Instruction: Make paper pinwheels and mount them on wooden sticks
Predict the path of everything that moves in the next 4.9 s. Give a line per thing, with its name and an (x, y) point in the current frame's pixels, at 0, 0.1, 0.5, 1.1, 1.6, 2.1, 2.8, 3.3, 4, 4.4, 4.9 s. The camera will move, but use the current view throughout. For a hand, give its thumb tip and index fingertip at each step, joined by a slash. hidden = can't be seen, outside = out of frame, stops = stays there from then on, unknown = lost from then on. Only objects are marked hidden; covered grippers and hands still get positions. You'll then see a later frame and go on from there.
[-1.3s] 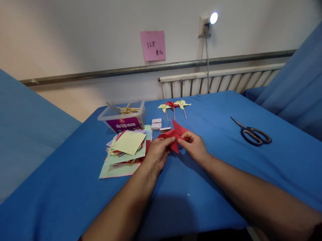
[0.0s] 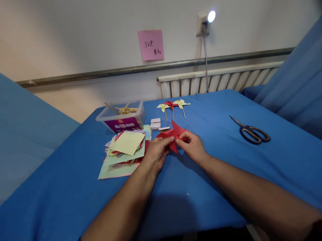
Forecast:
red paper pinwheel: (174, 136) (174, 136) (174, 140) (174, 144) (177, 135) (171, 135) (171, 135) (173, 135) (173, 135) (172, 135) (176, 141)
left hand: (176, 138)/(174, 139) (176, 138)/(174, 140) (174, 142)/(174, 140) (175, 145)/(174, 144) (178, 138)/(176, 138) (170, 135)/(168, 133) (172, 137)/(169, 136) (175, 138)/(173, 137) (175, 138)/(173, 138) (174, 138)/(173, 138) (177, 142)/(177, 143)
right hand: (175, 140)/(179, 143) (175, 140)/(179, 144) (178, 134)/(179, 134) (173, 142)/(174, 143) (178, 134)/(178, 136) (180, 136)/(180, 126) (175, 139)/(175, 141) (176, 138)/(180, 143) (175, 139)/(179, 143) (175, 139)/(178, 141) (174, 139)/(175, 140)

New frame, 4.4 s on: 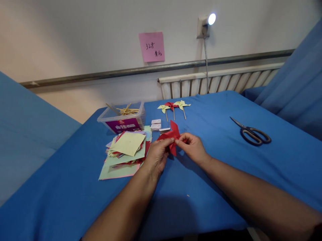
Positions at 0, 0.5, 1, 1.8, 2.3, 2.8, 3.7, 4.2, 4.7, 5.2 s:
red paper pinwheel: (173, 137) (176, 142) (176, 139) (175, 138) (153, 130) (155, 131) (155, 131) (156, 131) (163, 132) (164, 132)
left hand: (175, 139)/(174, 140) (177, 144)/(177, 144) (177, 141)/(171, 142) (174, 139)/(169, 140) (154, 131)/(149, 132) (155, 131)/(152, 134) (156, 132)/(153, 133) (156, 132)/(153, 134) (163, 133)/(160, 135) (163, 133)/(160, 135)
right hand: (176, 140)/(179, 142) (175, 141)/(176, 141) (175, 137)/(175, 138) (179, 133)/(177, 138) (166, 138)/(163, 138) (164, 140)/(161, 140) (167, 134)/(167, 137) (171, 135)/(174, 138) (181, 141)/(182, 143) (182, 144)/(180, 144)

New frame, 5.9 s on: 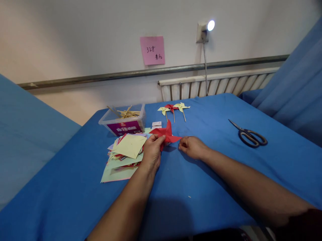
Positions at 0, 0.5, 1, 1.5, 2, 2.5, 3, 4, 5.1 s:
red paper pinwheel: (167, 135) (167, 135) (167, 135) (169, 136) (169, 136) (170, 136) (169, 136) (173, 137) (174, 136)
left hand: (166, 136)/(163, 137) (167, 136)/(164, 138) (167, 136)/(163, 139) (169, 137)/(165, 139) (168, 137)/(166, 139) (169, 138)/(165, 139) (169, 138)/(165, 140) (176, 139)/(173, 140) (175, 140)/(173, 140)
right hand: (181, 148)/(182, 150) (184, 150)/(178, 150) (184, 149)/(183, 152) (182, 143)/(185, 143) (185, 145)/(184, 145) (185, 143)/(184, 144) (187, 142)/(186, 143) (179, 140)/(177, 140) (179, 140)/(178, 141)

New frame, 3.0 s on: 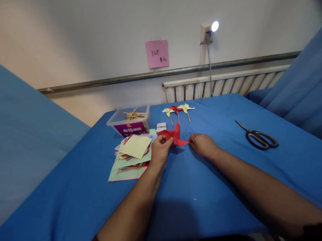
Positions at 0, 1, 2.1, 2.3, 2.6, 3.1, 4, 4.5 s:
red paper pinwheel: (174, 137) (178, 137) (179, 136) (179, 137) stops
left hand: (174, 138)/(170, 140) (180, 140)/(178, 140) (180, 141)/(178, 141) (180, 141)/(178, 140) (181, 140)/(179, 138) (182, 140)/(179, 140) (182, 141)/(178, 141) (181, 140)/(176, 135)
right hand: (192, 142)/(191, 144) (184, 140)/(182, 141) (184, 140)/(183, 142) (183, 140)/(183, 142) (182, 139)/(183, 140) (180, 139)/(181, 138) (182, 139)/(182, 138) (185, 138)/(185, 139)

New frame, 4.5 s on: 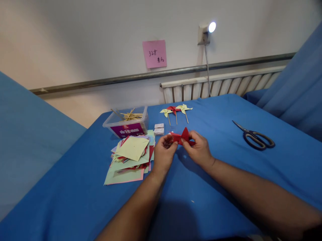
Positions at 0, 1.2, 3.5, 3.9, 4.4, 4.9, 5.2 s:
red paper pinwheel: (180, 138) (171, 133) (171, 140) stops
wooden stick: hidden hidden (170, 135) (177, 144) (182, 142) (186, 145) (180, 154)
left hand: (178, 142)/(174, 137) (175, 139)/(176, 136) (172, 139)/(172, 141) (173, 140)/(171, 144) (173, 139)/(174, 141) unknown
right hand: (183, 140)/(183, 141) (179, 145)/(172, 138) (182, 124)/(186, 129) (181, 133)/(187, 135) (184, 134)/(189, 135) (182, 137)/(182, 138) (176, 146)/(177, 148)

